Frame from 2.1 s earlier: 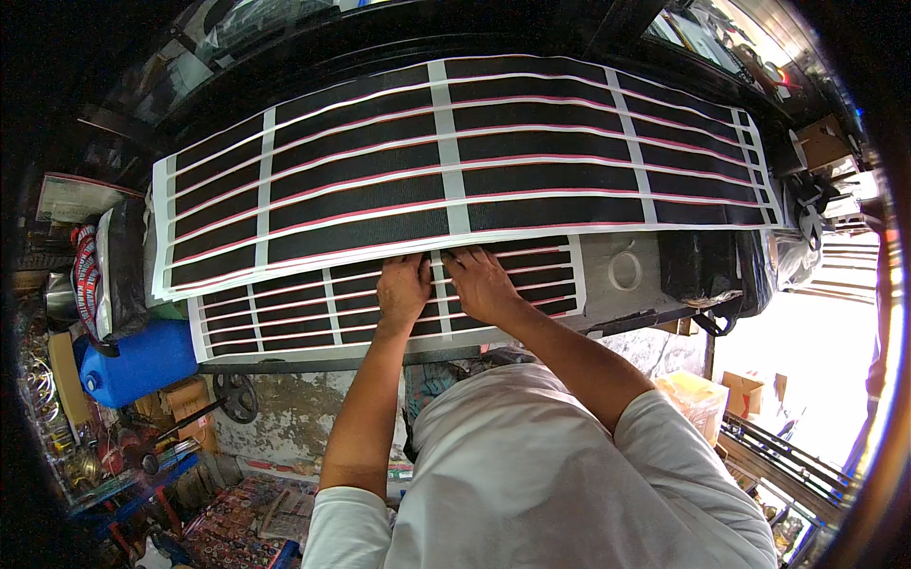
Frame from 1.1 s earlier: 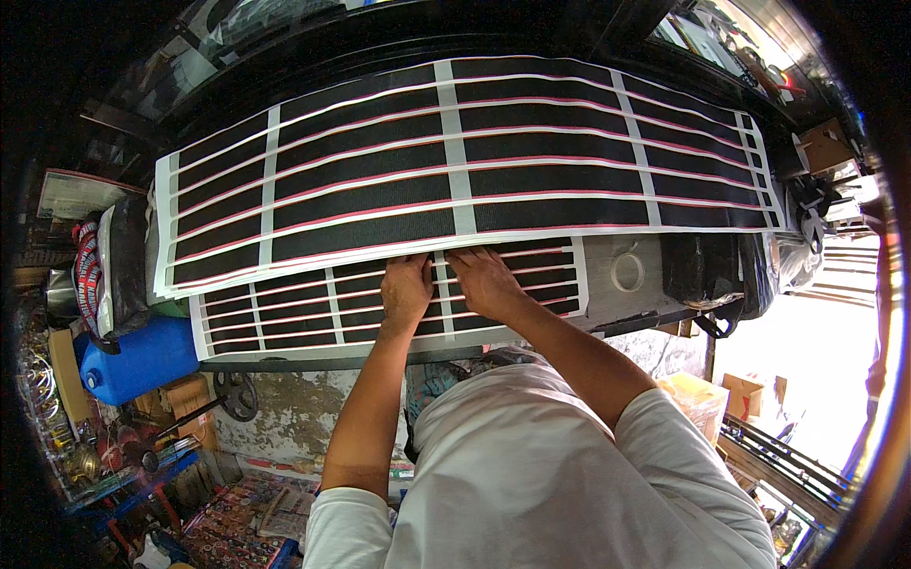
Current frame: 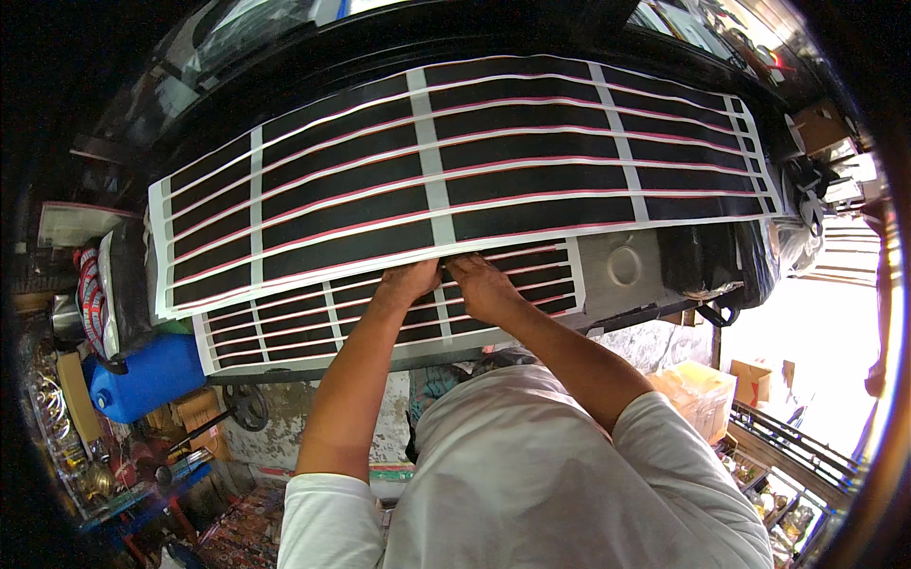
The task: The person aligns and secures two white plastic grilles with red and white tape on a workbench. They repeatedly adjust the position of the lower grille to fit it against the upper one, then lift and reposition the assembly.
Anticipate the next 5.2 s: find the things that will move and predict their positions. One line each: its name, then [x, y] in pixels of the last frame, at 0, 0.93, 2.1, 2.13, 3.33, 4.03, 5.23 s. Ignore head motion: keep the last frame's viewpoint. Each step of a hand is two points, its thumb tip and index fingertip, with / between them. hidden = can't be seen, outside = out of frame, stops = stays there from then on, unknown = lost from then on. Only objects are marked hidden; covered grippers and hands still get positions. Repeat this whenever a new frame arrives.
left hand: [433, 264]/[440, 228] [438, 287]/[437, 260] [342, 292]/[330, 280] [344, 291]/[333, 281] [345, 286]/[330, 267] [340, 292]/[323, 276] [433, 268]/[421, 248]
right hand: [467, 291]/[449, 262] [470, 291]/[449, 258] [546, 226]/[568, 206] [547, 224]/[569, 204] unknown

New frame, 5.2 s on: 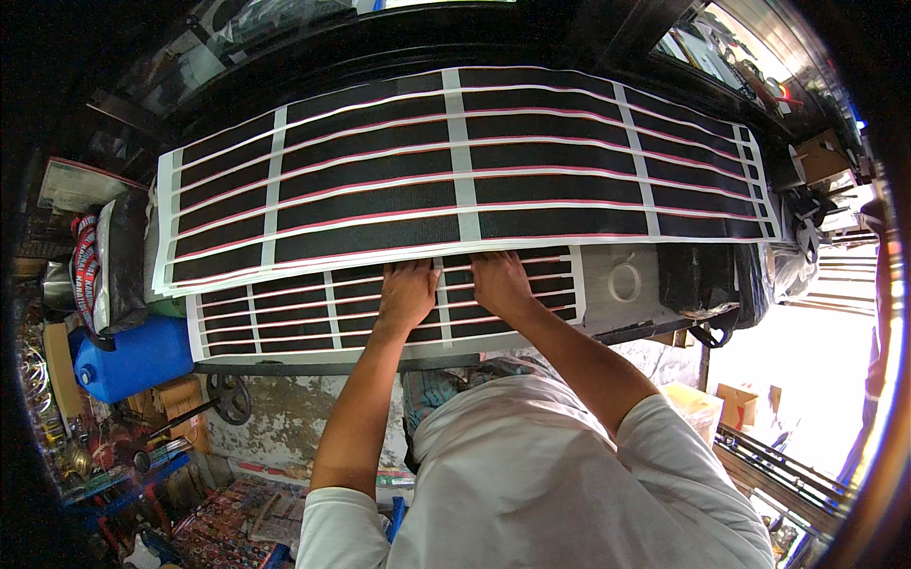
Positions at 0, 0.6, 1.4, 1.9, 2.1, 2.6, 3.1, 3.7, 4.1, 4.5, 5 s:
left hand: [436, 271]/[426, 251] [420, 272]/[407, 261] [408, 265]/[403, 249] [430, 256]/[427, 234] [441, 243]/[443, 218] [456, 234]/[445, 206] [408, 265]/[401, 246] [428, 333]/[426, 312] [429, 331]/[427, 311] [428, 330]/[426, 309] [442, 336]/[431, 306]
right hand: [479, 275]/[473, 250] [469, 281]/[456, 258] [469, 288]/[457, 263] [469, 286]/[456, 259] [467, 286]/[451, 255] [465, 288]/[453, 262] [498, 286]/[495, 259] [581, 299]/[592, 292] [573, 295]/[582, 293] [560, 298]/[563, 297] [564, 298]/[567, 294]

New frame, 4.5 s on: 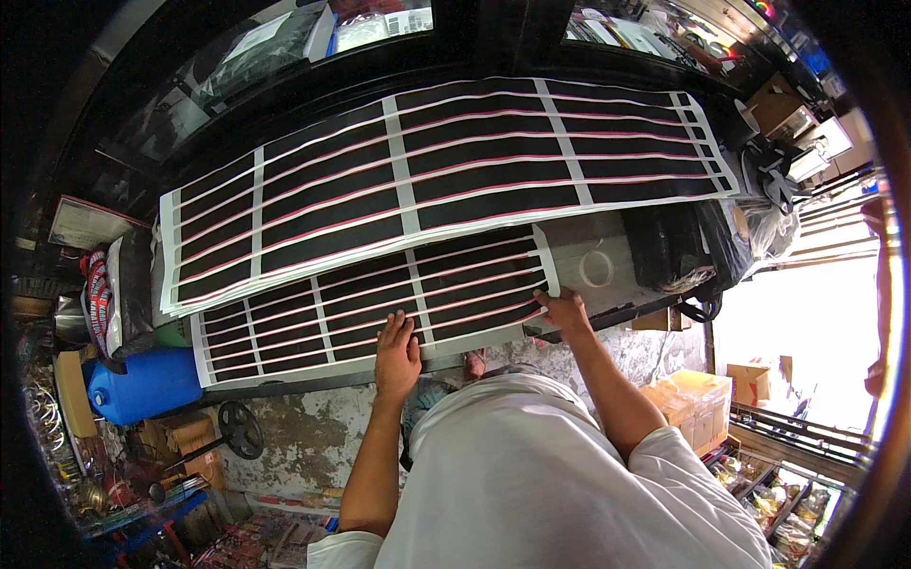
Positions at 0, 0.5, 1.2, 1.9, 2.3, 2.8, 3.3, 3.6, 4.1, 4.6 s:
left hand: [414, 339]/[410, 319] [427, 342]/[414, 315] [426, 339]/[424, 324] [417, 337]/[418, 322] [411, 336]/[413, 319] [435, 342]/[425, 324] [422, 277]/[417, 255] [423, 280]/[420, 253] [422, 275]/[414, 255] [418, 290]/[408, 265]
right hand: [536, 293]/[540, 293] [539, 292]/[543, 289] [540, 287]/[547, 282] [549, 287]/[553, 284] [553, 287]/[555, 284] [562, 301]/[566, 292] [551, 267]/[554, 260] [556, 273]/[559, 268] [557, 277]/[556, 271] [568, 272]/[573, 251]

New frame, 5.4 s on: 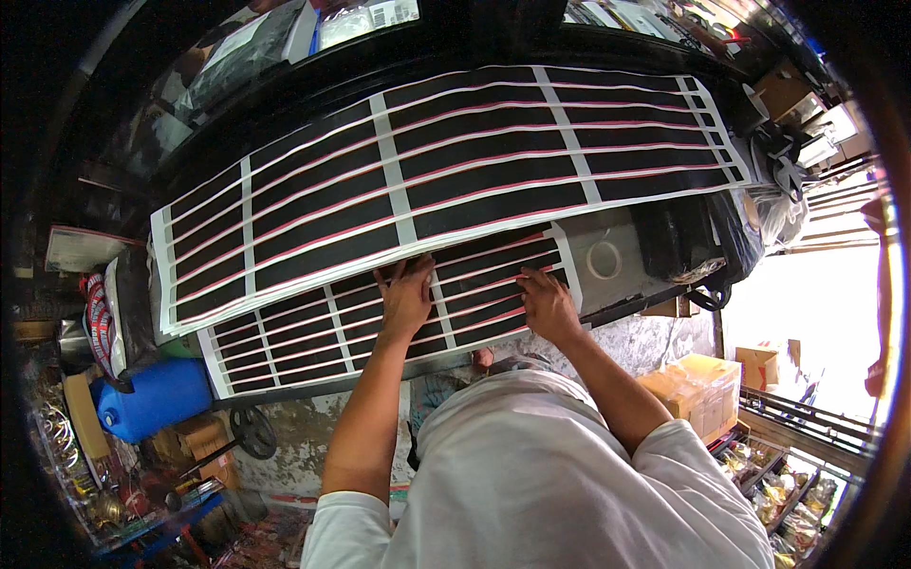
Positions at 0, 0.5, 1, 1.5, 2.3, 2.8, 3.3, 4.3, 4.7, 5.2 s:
black strip sheet with red and white stripes: [373, 312] [371, 313] [371, 309] [373, 313] [368, 309] [382, 306] [366, 305] [349, 311] [341, 321] [340, 320]
left hand: [426, 283]/[433, 262] [428, 266]/[431, 254] [434, 266]/[429, 258] [396, 387]/[375, 369] [257, 393]/[249, 399] [231, 367]/[232, 366] [207, 359]/[218, 348] [342, 367]/[323, 360] [424, 363]/[403, 348] [426, 367]/[403, 350]
right hand: [529, 298]/[521, 281] [528, 300]/[521, 281] [529, 298]/[520, 279] [546, 316]/[548, 291] [548, 352]/[565, 322] [546, 419]/[564, 399] [527, 402]/[541, 383] [545, 323]/[541, 304] [534, 326]/[529, 306] [528, 326]/[526, 313]

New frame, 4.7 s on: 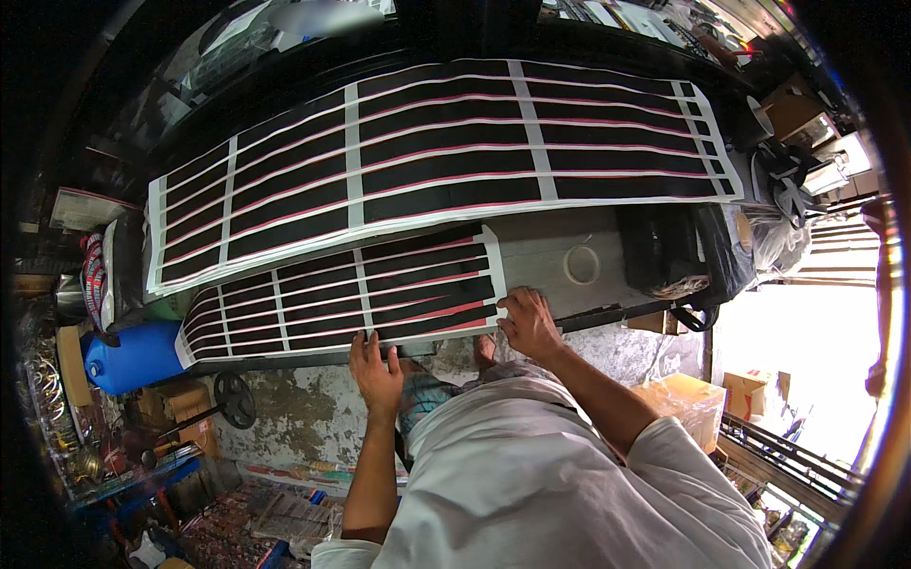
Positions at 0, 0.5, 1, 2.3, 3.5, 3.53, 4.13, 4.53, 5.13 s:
left hand: [392, 348]/[373, 332] [395, 353]/[375, 334] [409, 358]/[393, 337] [388, 340]/[369, 323] [384, 344]/[371, 327] [384, 345]/[372, 328] [384, 341]/[371, 324] [387, 323]/[372, 305] [385, 321]/[374, 303]
right hand: [504, 324]/[501, 304] [498, 323]/[497, 310] [500, 323]/[497, 308] [490, 297]/[500, 284] [494, 302]/[500, 299] [494, 303]/[500, 300] [498, 296]/[506, 282] [492, 282]/[503, 262] [491, 281]/[502, 260]

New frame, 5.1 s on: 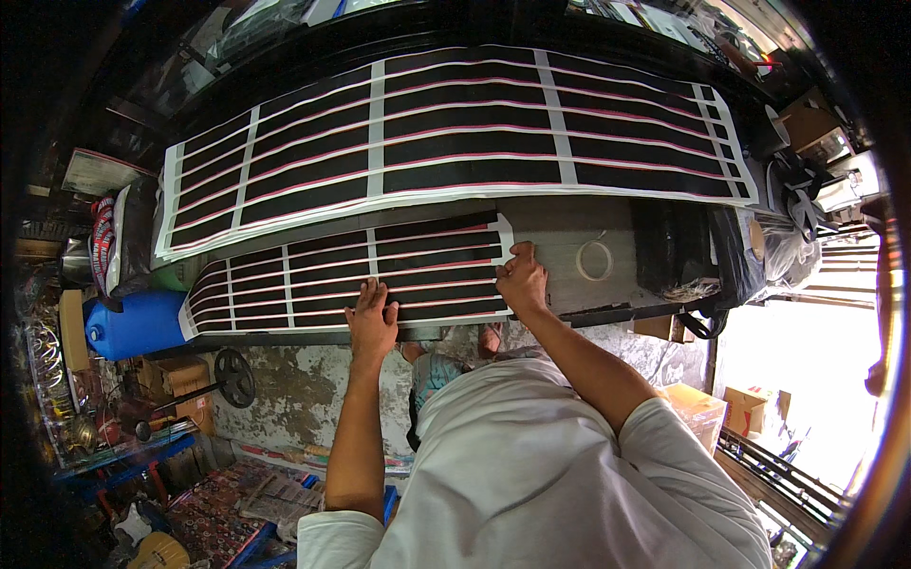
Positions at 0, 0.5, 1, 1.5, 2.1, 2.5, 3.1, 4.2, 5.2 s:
left hand: [393, 303]/[382, 285] [392, 304]/[383, 286] [392, 304]/[383, 287] [390, 288]/[373, 271] [396, 294]/[387, 272] [402, 294]/[392, 272] [401, 295]/[390, 274] [394, 283]/[381, 264] unknown
right hand: [502, 271]/[514, 250] [504, 274]/[513, 252] [506, 270]/[514, 249] [499, 254]/[512, 231] [502, 256]/[517, 231] [502, 254]/[523, 228] [502, 254]/[523, 227] [498, 227]/[511, 212] [499, 221]/[508, 215]

